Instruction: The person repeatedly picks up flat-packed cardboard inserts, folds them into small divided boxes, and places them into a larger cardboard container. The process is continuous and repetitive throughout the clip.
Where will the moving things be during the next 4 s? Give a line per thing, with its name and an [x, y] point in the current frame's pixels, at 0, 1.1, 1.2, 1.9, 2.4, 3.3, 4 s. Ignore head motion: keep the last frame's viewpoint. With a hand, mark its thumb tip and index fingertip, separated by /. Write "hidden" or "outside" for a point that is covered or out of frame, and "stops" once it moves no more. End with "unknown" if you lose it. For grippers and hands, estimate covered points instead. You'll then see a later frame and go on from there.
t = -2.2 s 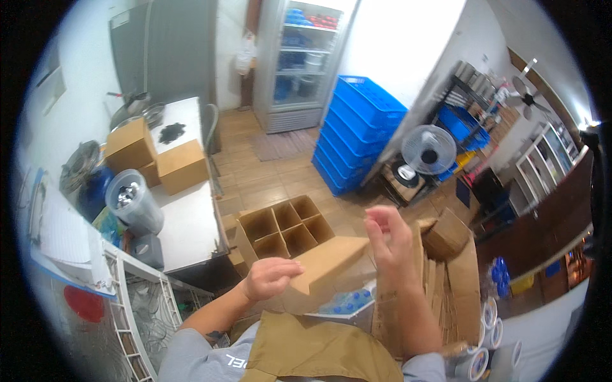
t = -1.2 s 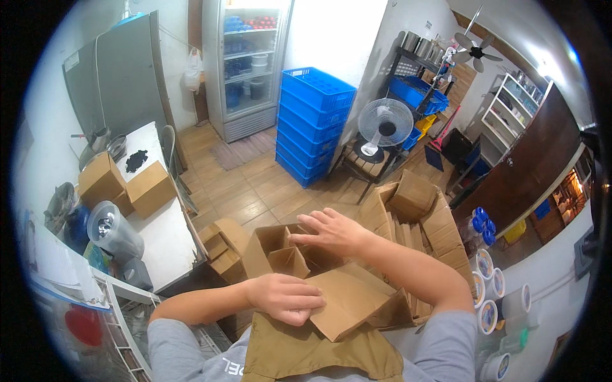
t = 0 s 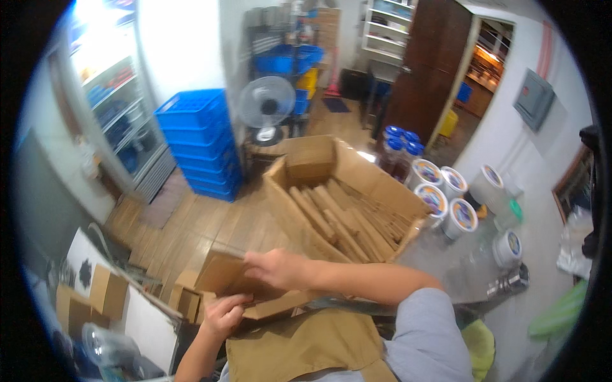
small brown cardboard box: [244, 291] [273, 282] [271, 283] [200, 293] [125, 322] [256, 274] [239, 270]
cardboard divider insert: [241, 277] [379, 192] [376, 193] [344, 190] [358, 181] [349, 184] [349, 184]
left hand: [243, 308]/[237, 311] [243, 294]/[241, 292] [243, 295]/[240, 293] [183, 322]/[176, 322] [129, 367]/[128, 374] [242, 321]/[235, 325] [207, 296]/[191, 283]
right hand: [248, 274]/[246, 263] [384, 195]/[385, 182] [383, 194]/[383, 184] [334, 181]/[336, 176] [358, 171]/[359, 157] [276, 227]/[266, 211] [301, 276]/[299, 269]

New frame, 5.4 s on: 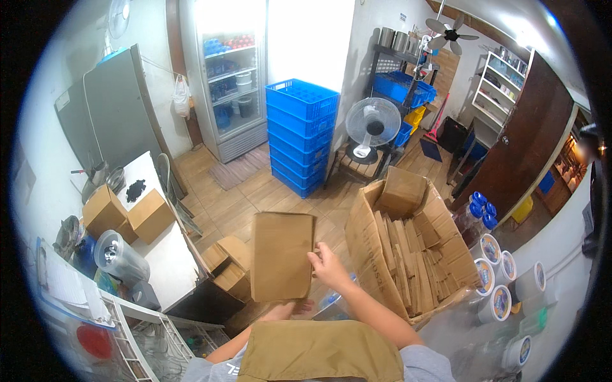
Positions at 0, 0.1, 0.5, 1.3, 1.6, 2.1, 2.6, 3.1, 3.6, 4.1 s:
small brown cardboard box: [282, 256] [280, 255] [301, 261] [311, 284] [314, 287] [286, 293] [287, 304] [285, 288] [254, 258] [259, 242]
left hand: [296, 293]/[306, 297] [293, 292]/[303, 294] [268, 295]/[268, 281] [286, 271]/[283, 245] [282, 278]/[281, 248] [255, 279]/[266, 258] [247, 283]/[248, 284] [238, 289]/[235, 288] [205, 261]/[220, 251] [202, 258]/[221, 245]
right hand: [307, 254]/[311, 246] [310, 256]/[311, 249] [324, 259]/[320, 251] [332, 276]/[328, 270] [331, 270]/[327, 263] [321, 264]/[313, 258] [300, 274]/[299, 274] [316, 271]/[314, 269] [307, 304]/[299, 295] [338, 236]/[309, 244]

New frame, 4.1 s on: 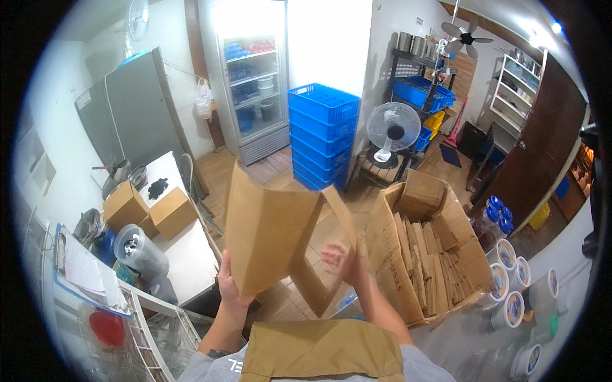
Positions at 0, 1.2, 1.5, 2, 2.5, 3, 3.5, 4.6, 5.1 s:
small brown cardboard box: [282, 239] [268, 238] [294, 239] [292, 234] [307, 248] [407, 218] [475, 237] [442, 230] [402, 242]
left hand: [225, 252]/[244, 239] [219, 251]/[235, 239] [256, 258]/[270, 257] [300, 271]/[300, 266] [296, 243]/[294, 227] [405, 189]/[403, 177] [404, 269]/[398, 266] [388, 278]/[387, 269] [394, 243]/[399, 219]
right hand: [358, 236]/[330, 243] [311, 260]/[311, 248] [321, 251]/[322, 239] [326, 255]/[331, 241] [320, 257]/[327, 238] [429, 231]/[423, 223] [474, 263]/[480, 253] [437, 268]/[447, 258] [408, 289]/[415, 276]

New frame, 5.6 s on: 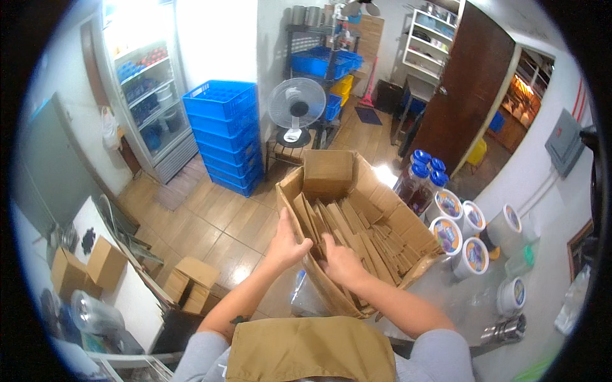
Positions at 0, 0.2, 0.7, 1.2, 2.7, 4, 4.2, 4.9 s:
small brown cardboard box: [106, 264] [106, 264] [106, 264] [106, 264] [167, 299] [164, 239] [177, 230] [234, 246]
cardboard divider insert: hidden hidden hidden hidden hidden [153, 249] [169, 234] [216, 240]
left hand: [308, 240]/[283, 207] [310, 238]/[285, 209] [311, 242]/[288, 219] [244, 258]/[228, 244] [170, 313]/[146, 272] [158, 263]/[168, 263] [169, 251]/[178, 253] [221, 261]/[225, 253]
right hand: [324, 261]/[328, 239] [322, 249]/[324, 236] [318, 251]/[322, 251] [337, 237]/[333, 224] [175, 280]/[180, 280] [177, 259]/[186, 223] [190, 246]/[199, 219] [228, 251]/[233, 234]

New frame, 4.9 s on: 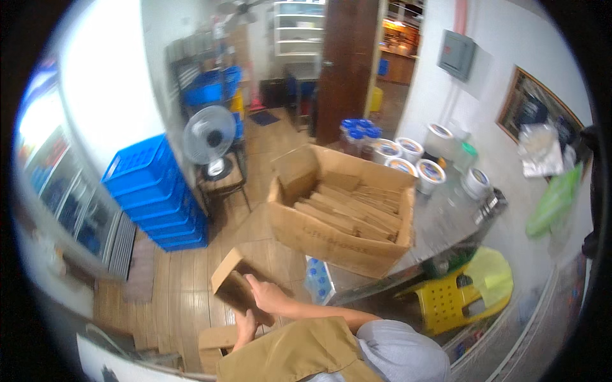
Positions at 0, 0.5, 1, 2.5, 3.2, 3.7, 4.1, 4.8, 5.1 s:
small brown cardboard box: [247, 288] [238, 307] [255, 304] [251, 321] [252, 331] [257, 301] [255, 310] [246, 289] [240, 291]
cardboard divider insert: [239, 288] [358, 158] [342, 161] [333, 184] [346, 178] [349, 178] [351, 187] stops
left hand: [250, 307]/[246, 298] [243, 323]/[250, 323] [262, 321]/[268, 322] [266, 338]/[273, 337] [263, 345]/[272, 343] [268, 321]/[270, 320] [266, 329]/[265, 328] [261, 313]/[265, 312] [247, 312]/[218, 310]
right hand: [257, 290]/[250, 273] [372, 162]/[366, 149] [323, 172]/[318, 169] [326, 182]/[325, 179] [347, 170]/[343, 155] [352, 175]/[349, 171] [348, 185]/[346, 179] [277, 263]/[255, 237] [247, 264]/[233, 248]

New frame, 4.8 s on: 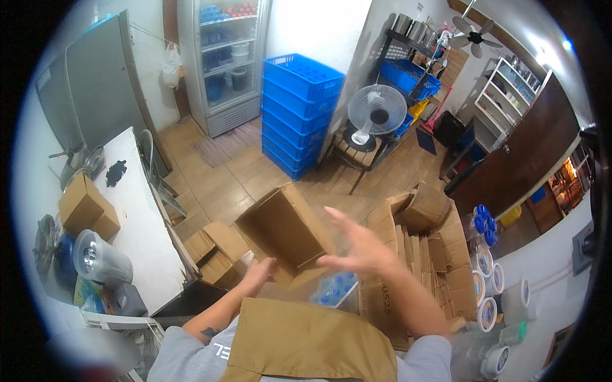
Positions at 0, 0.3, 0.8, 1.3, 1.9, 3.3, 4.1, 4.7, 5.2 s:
small brown cardboard box: [285, 235] [285, 230] [270, 231] [277, 218] [292, 224] [240, 203] [252, 206] [270, 213] [389, 174]
left hand: [272, 260]/[275, 262] [265, 248]/[248, 224] [224, 226]/[223, 215] [271, 240]/[266, 215] [265, 235]/[259, 214] [190, 225]/[200, 218] [231, 227]/[232, 224] [247, 212]/[253, 209] [354, 210]/[369, 188]
right hand: [329, 244]/[337, 209] [307, 220]/[312, 199] [312, 224]/[315, 209] [294, 232]/[304, 212] [306, 237]/[321, 211] [313, 190]/[299, 186] [270, 234]/[284, 220] [309, 249]/[317, 225] [355, 274]/[377, 240]

